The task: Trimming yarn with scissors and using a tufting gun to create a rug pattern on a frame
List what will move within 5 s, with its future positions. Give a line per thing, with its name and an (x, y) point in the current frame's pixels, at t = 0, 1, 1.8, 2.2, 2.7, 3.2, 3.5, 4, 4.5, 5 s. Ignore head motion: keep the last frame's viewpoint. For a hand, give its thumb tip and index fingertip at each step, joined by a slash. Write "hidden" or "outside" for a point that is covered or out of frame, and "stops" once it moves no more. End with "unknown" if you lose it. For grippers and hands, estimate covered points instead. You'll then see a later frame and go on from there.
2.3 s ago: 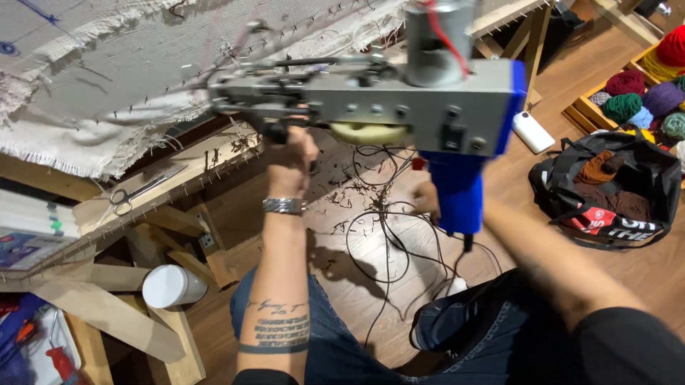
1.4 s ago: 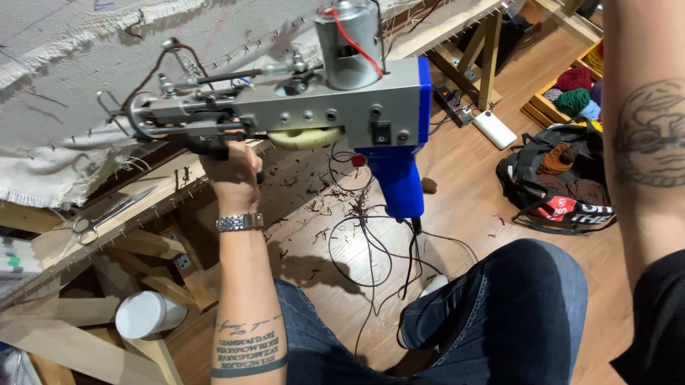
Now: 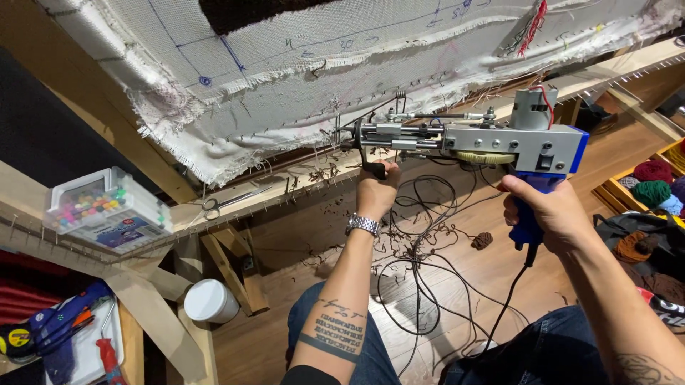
silver and blue tufting gun: (503, 143) (509, 146) (540, 69) outside outside outside outside outside (409, 7) outside
brown yarn strand: hidden hidden (408, 141) (386, 116) (377, 107) (375, 109) (370, 106) (359, 101) (356, 102) (353, 86)
left hand: (397, 169)/(396, 174) (405, 163)/(401, 169) (417, 79)/(408, 88) (400, 24)/(383, 32) (385, 18)/(372, 22) (383, 18)/(371, 21) (374, 15)/(366, 14) (345, 15)/(339, 12) (338, 21)/(328, 16) (335, 4)/(328, 3)
right hand: (501, 179)/(506, 188) (516, 188)/(511, 196) (538, 147)/(572, 168) (528, 97)/(523, 98) (489, 85)/(515, 88) (477, 84)/(503, 92) (459, 79)/(486, 89) (406, 98)/(407, 105) (372, 93)/(383, 120) (363, 83)/(376, 109)

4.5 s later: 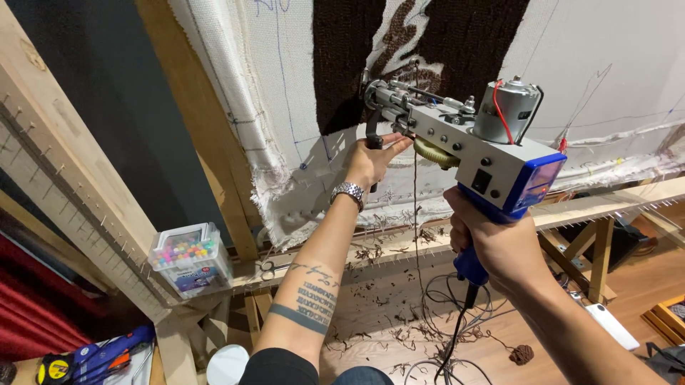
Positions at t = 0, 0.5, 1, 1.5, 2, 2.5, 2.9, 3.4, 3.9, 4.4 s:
silver and blue tufting gun: (468, 144) (466, 137) (468, 129) (474, 128) (483, 130) (491, 127) (476, 114) (546, 119) (638, 111) (567, 141)
brown yarn strand: (415, 198) (416, 186) (419, 190) (424, 185) (429, 181) (428, 185) (425, 179) (445, 190) (471, 197) (433, 228)
left hand: (410, 143)/(401, 138) (412, 134)/(404, 132) (406, 126)/(410, 120) (407, 122)/(410, 122) (412, 125)/(408, 125) (417, 131)/(414, 122) (412, 122)/(405, 115) (438, 141)/(447, 120) (486, 124)/(491, 130) (454, 186)/(449, 196)
right hand: (448, 195)/(456, 213) (442, 188)/(450, 205) (446, 183)/(453, 189) (452, 183)/(456, 189) (461, 184)/(455, 180) (471, 183)/(469, 189) (456, 171)/(463, 177) (538, 185)/(524, 174) (628, 200)/(587, 180) (566, 209)/(549, 199)

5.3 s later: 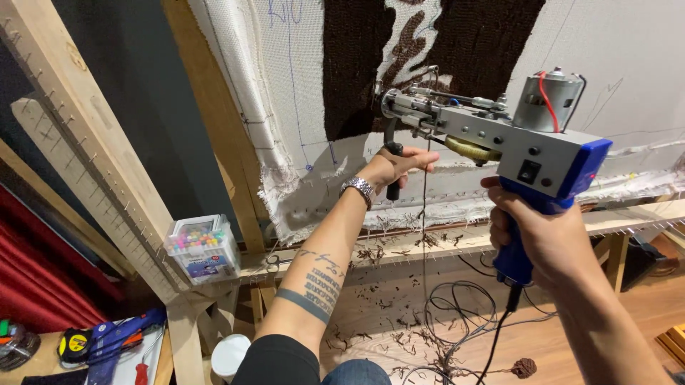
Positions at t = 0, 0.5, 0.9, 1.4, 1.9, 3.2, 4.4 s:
silver and blue tufting gun: (503, 138) (466, 144) (462, 138) (467, 132) (470, 125) (563, 129) (534, 148)
brown yarn strand: (424, 209) (416, 202) (431, 192) (423, 190) (418, 182) (460, 199) (428, 217)
left hand: (436, 155)/(435, 159) (416, 146)/(411, 142) (412, 131)/(413, 131) (411, 128)/(405, 153) (412, 123)/(414, 123) (458, 142)/(465, 144) (445, 176)/(442, 179)
right hand: (492, 192)/(486, 187) (443, 198)/(449, 203) (437, 183)/(451, 192) (443, 182)/(440, 185) (443, 173)/(442, 181) (547, 197)/(529, 182) (520, 208)/(509, 196)

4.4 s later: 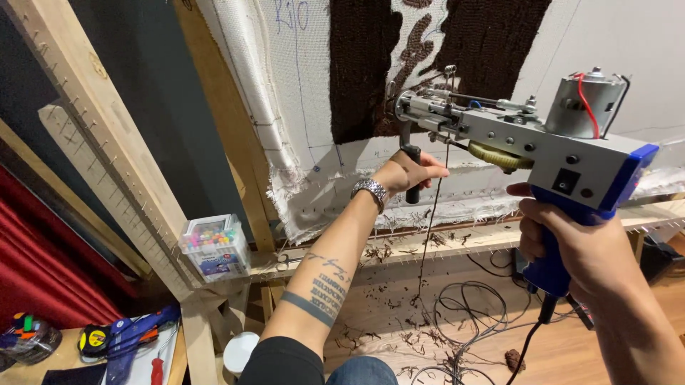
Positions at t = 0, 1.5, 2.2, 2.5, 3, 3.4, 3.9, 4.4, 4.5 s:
silver and blue tufting gun: (535, 144) (456, 147) (460, 137) (459, 135) (464, 129) (466, 128) (526, 136) (585, 144) (593, 150)
brown yarn strand: (432, 214) (418, 197) (415, 186) (424, 184) (418, 180) (421, 178) (444, 190) (470, 199) (473, 203)
left hand: (449, 173)/(446, 177) (406, 143)/(401, 143) (406, 132)/(404, 138) (405, 127)/(407, 129) (406, 120)/(407, 122) (407, 121)/(407, 122) (430, 145)/(443, 127) (471, 146)/(481, 147) (473, 150)/(482, 149)
right hand: (520, 203)/(510, 191) (433, 194)/(434, 197) (441, 185)/(442, 185) (437, 181)/(431, 182) (440, 176)/(431, 171) (440, 176)/(439, 182) (505, 193)/(494, 179) (555, 213)/(547, 184) (563, 216)/(552, 189)

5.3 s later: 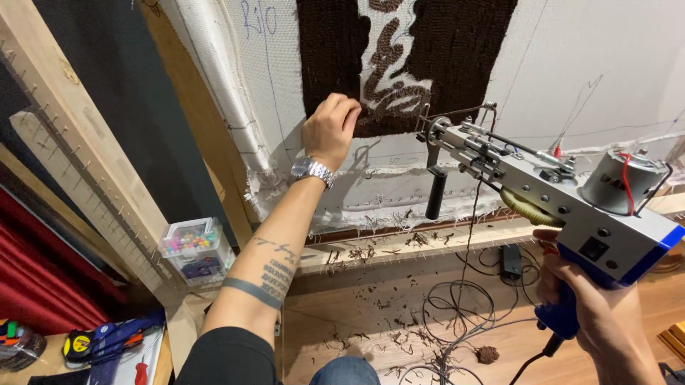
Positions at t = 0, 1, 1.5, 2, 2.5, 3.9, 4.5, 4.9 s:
silver and blue tufting gun: (567, 209) (573, 236) (565, 264) (525, 264) (462, 273) (486, 262) (495, 269) (494, 269)
brown yarn strand: (472, 225) (472, 225) (472, 225) hidden hidden hidden (431, 303) (419, 307)
left hand: (359, 110)/(358, 108) (366, 142)/(363, 143) (402, 206)/(398, 182) (432, 262)/(420, 245) (370, 284)/(369, 277) (408, 283)/(403, 297) (421, 282)/(418, 288) (417, 288)/(413, 282)
right hand: (545, 253)/(533, 237) (556, 285)/(558, 285) (554, 306)/(538, 293) (525, 303)/(536, 312) (471, 297)/(466, 288) (495, 286)/(498, 301) (497, 291)/(503, 300) (505, 298)/(512, 306)

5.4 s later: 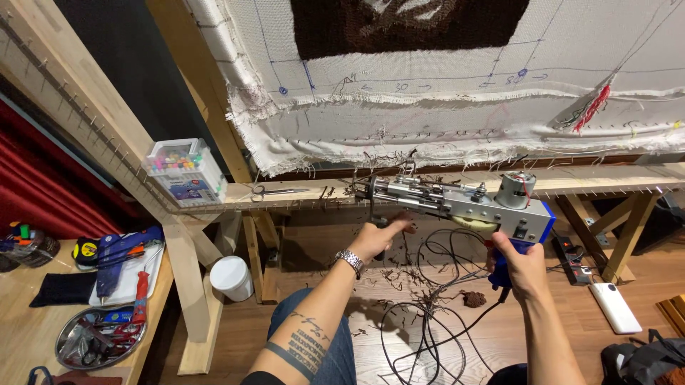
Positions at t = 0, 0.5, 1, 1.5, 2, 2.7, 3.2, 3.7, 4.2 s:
silver and blue tufting gun: (495, 212) (495, 214) (492, 215) (497, 224) (523, 157) (499, 63) (479, 57) (433, 60) (439, 55)
brown yarn strand: (406, 246) (406, 246) (404, 245) (398, 252) (419, 211) (409, 148) (407, 141) (399, 137) (412, 129)
left hand: (397, 229)/(396, 236) (398, 238)/(400, 243) (399, 240)/(398, 245) (407, 228)/(407, 222) (413, 148)/(423, 150) (402, 61)/(414, 80) (390, 57)/(406, 70) (381, 58)/(381, 78) (376, 57)/(372, 80)
right hand: (493, 235)/(496, 253) (494, 237)/(495, 254) (492, 238)/(492, 252) (500, 261)/(493, 269) (499, 230)/(505, 237) (457, 139)/(458, 136) (437, 129)/(443, 130) (387, 126)/(386, 131) (378, 118)/(380, 125)

